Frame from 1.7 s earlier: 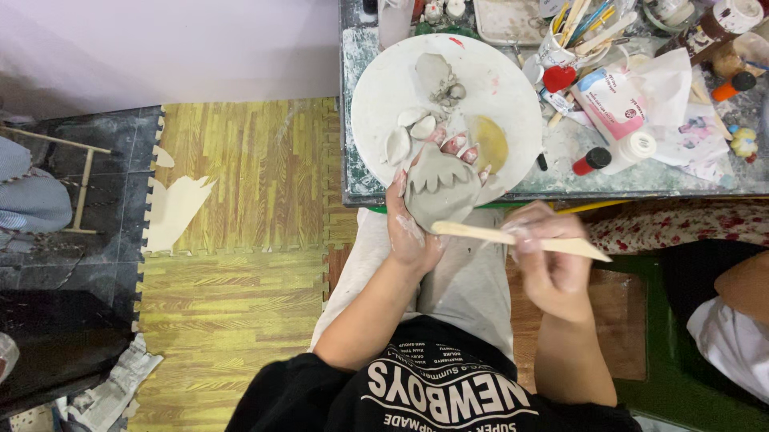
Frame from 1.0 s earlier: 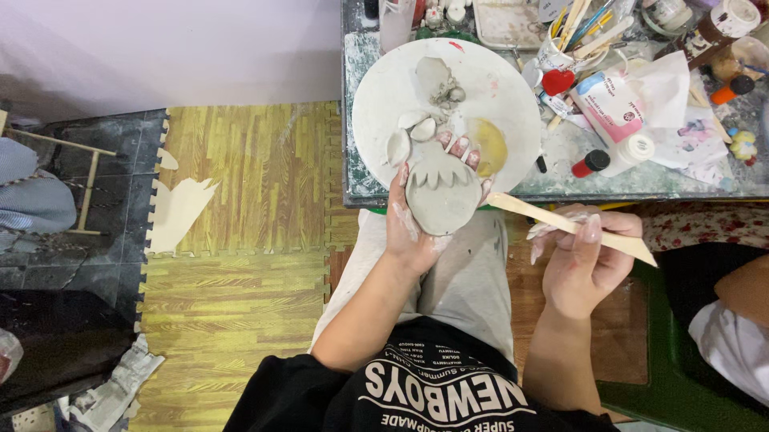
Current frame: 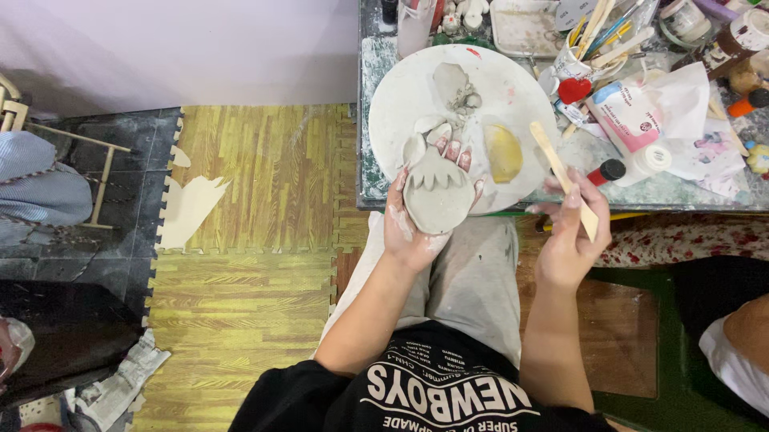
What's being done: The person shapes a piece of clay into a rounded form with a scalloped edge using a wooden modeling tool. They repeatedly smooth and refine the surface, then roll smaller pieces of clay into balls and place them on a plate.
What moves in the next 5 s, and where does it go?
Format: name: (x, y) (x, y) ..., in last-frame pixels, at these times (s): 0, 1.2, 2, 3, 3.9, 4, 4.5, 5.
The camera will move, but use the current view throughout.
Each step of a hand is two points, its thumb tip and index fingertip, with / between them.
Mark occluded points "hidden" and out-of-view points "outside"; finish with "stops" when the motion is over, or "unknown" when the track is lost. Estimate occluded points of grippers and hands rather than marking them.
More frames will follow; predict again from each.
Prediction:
scalloped gray clay piece: (437, 193) (390, 180) (369, 174) (376, 190) (432, 167) (440, 164) (448, 161) (453, 160)
wooden modeling tool: (564, 178) (527, 98) stops
small leaf-shaped clay scrap: (427, 124) (427, 124) (451, 123) (469, 123) stops
left hand: (404, 168)/(440, 137) (351, 168)/(388, 145) (334, 168)/(349, 132) (342, 180)/(357, 147) (381, 153)/(426, 128) (383, 149)/(440, 128) (382, 157)/(431, 137) (382, 170)/(440, 135)
right hand: (575, 193)/(572, 174) (471, 199)/(506, 145) (457, 171)/(443, 155) (451, 194)/(447, 159) (435, 213)/(462, 125) (432, 210)/(457, 116) (446, 203)/(450, 108) (446, 203)/(447, 110)

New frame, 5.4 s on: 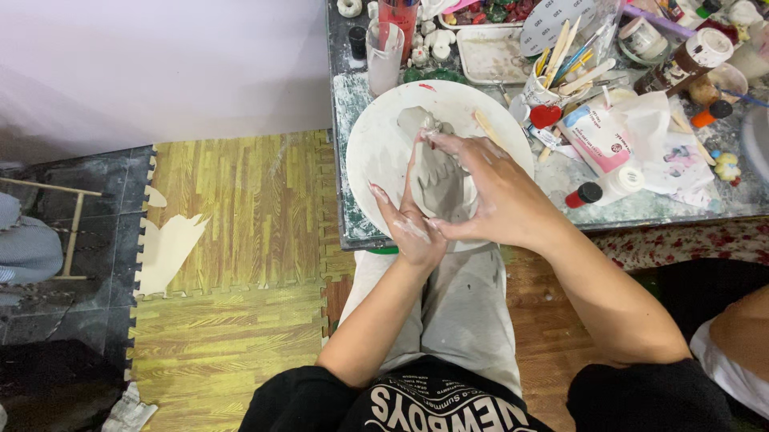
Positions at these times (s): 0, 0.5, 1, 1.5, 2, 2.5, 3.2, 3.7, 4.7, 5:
scalloped gray clay piece: (440, 180) (471, 187) (506, 220) (478, 197) (447, 199) (401, 201) (400, 193) (417, 212) (408, 215) (411, 215)
yellow half-round sponge: (492, 176) (492, 176) (492, 176) (492, 176) (492, 176) (492, 176) (523, 171) (528, 228) (425, 252) (423, 250)
left hand: (371, 184)/(424, 137) (373, 179)/(428, 119) (497, 209)/(517, 167) (400, 181)/(431, 144) (401, 184)/(439, 147) (359, 185)/(382, 143) (355, 178)/(388, 138) (376, 192)/(400, 152) (370, 201)/(391, 160) (371, 199)/(397, 156)
right hand: (437, 227)/(432, 134) (463, 230)/(509, 132) (556, 245)/(486, 150) (484, 245)/(503, 135) (437, 242)/(483, 158) (536, 171)/(543, 146) (539, 181)/(539, 167) (582, 207)/(549, 193) (462, 244)/(446, 230) (473, 242)/(449, 233)

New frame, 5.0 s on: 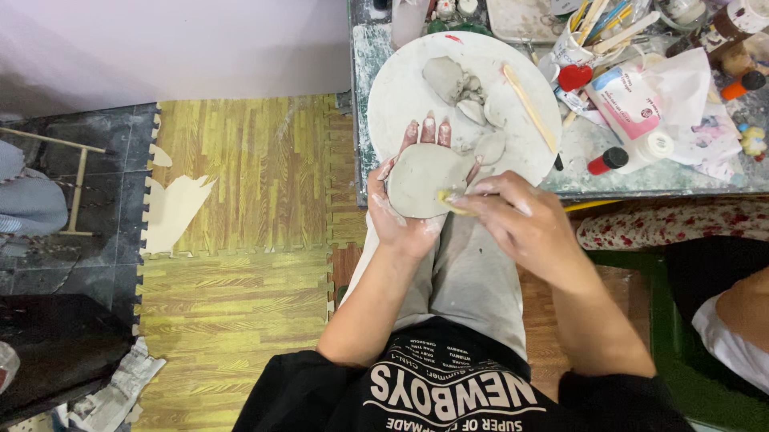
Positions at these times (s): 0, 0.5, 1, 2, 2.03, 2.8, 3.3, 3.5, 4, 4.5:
yellow half-round sponge: (453, 200) (453, 197) (456, 194) (467, 176) (469, 185) (450, 174) (438, 194) (561, 151) (485, 199) (461, 229)
left hand: (387, 161)/(415, 118) (390, 161)/(420, 119) (392, 160)/(421, 119) (394, 161)/(424, 125) (393, 162)/(424, 125) (402, 165)/(441, 130) (400, 163)/(440, 126) (401, 160)/(434, 120) (394, 156)/(429, 118) (400, 158)/(423, 117)
right hand: (489, 209)/(466, 198) (485, 199)/(463, 193) (492, 205)/(468, 198) (494, 190)/(477, 171) (494, 191)/(477, 172) (460, 195)/(435, 174) (460, 204)/(439, 187) (553, 156)/(558, 135) (495, 211)/(488, 193) (476, 236)/(467, 222)

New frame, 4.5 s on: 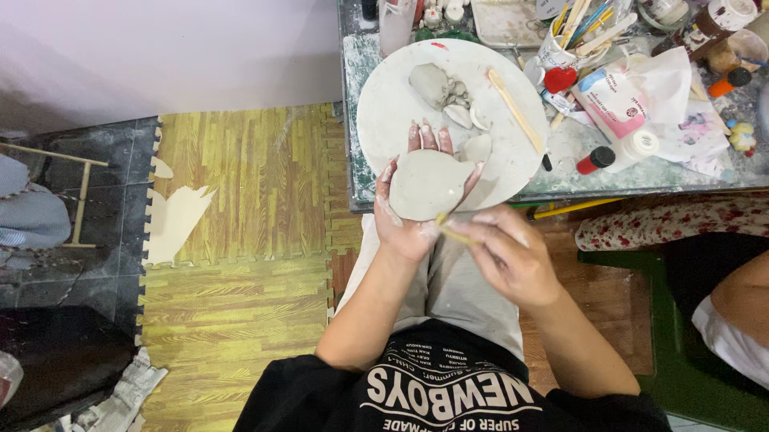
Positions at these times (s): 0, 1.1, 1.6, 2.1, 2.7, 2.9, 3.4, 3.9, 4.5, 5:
scalloped gray clay piece: (428, 185) (411, 183) (410, 177) (452, 197) (479, 200) (483, 201) (488, 198) (483, 195) stops
yellow half-round sponge: (455, 230) (460, 223) (555, 173) (499, 117) stops
left hand: (393, 163)/(415, 122) (388, 162)/(388, 126) (367, 160)/(386, 118) (441, 191)/(487, 154) (478, 224)/(480, 153) (472, 254)/(452, 159) (478, 247)/(451, 185) (476, 244)/(437, 172) stops
right hand: (471, 237)/(461, 224) (473, 224)/(464, 211) (542, 171)/(560, 159) (515, 186)/(478, 149) (531, 178)/(486, 142) (533, 178)/(489, 140) (539, 177)/(491, 140) (532, 173)/(484, 135) (522, 176)/(478, 144) (529, 175)/(477, 146)

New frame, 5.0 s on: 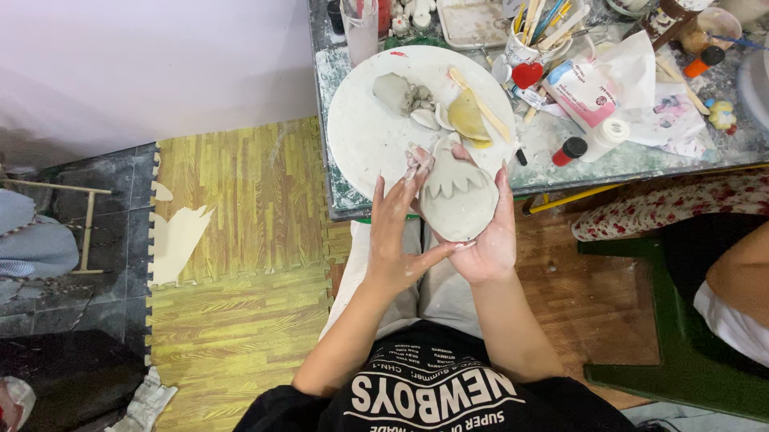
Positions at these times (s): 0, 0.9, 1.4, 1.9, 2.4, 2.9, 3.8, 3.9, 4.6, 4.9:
scalloped gray clay piece: (459, 198) (459, 206) (451, 208) (452, 208) (431, 213) (423, 202) (396, 197) (385, 194) (411, 196) (423, 196)
left hand: (459, 246)/(411, 180) (417, 205)/(409, 181) (410, 200)/(406, 182) (370, 202)/(376, 158) (376, 184)/(426, 148) (377, 180)/(403, 142) (353, 177)/(378, 138) (340, 176)/(363, 137) (353, 182)/(394, 136) (340, 201)/(406, 139)
right hand: (506, 170)/(453, 145) (505, 181)/(456, 163) (496, 185)/(448, 169) (495, 180)/(451, 165) (491, 200)/(455, 143) (500, 247)/(487, 212) (524, 235)/(518, 219) (545, 210)/(550, 201) (428, 241)/(472, 199) (421, 248)/(477, 155)

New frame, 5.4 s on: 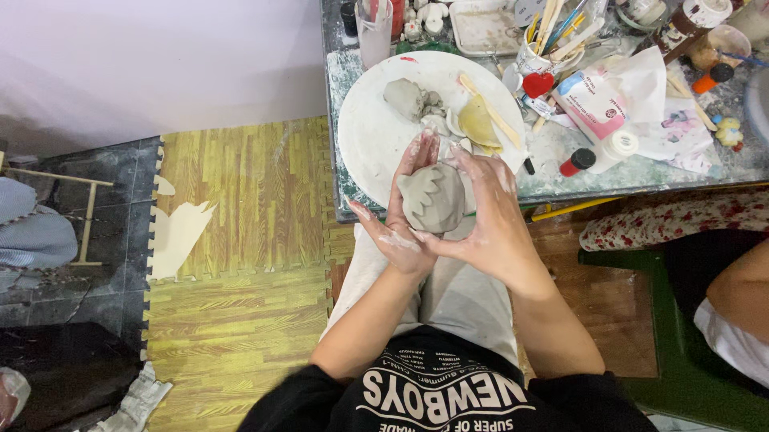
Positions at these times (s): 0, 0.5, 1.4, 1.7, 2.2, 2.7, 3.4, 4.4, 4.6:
scalloped gray clay piece: (431, 198) (436, 191) (476, 22) (468, 53) (471, 51) (482, 25) stops
left hand: (346, 201)/(415, 140) (349, 182)/(407, 129) outside/(473, 13) outside/(450, 15) outside/(445, 12) outside (416, 176)/(411, 137) (415, 145)/(391, 100) (419, 150)/(393, 100)
right hand: (426, 238)/(459, 151) (425, 227)/(459, 140) (462, 20)/outside (476, 13)/outside (464, 39)/outside unknown

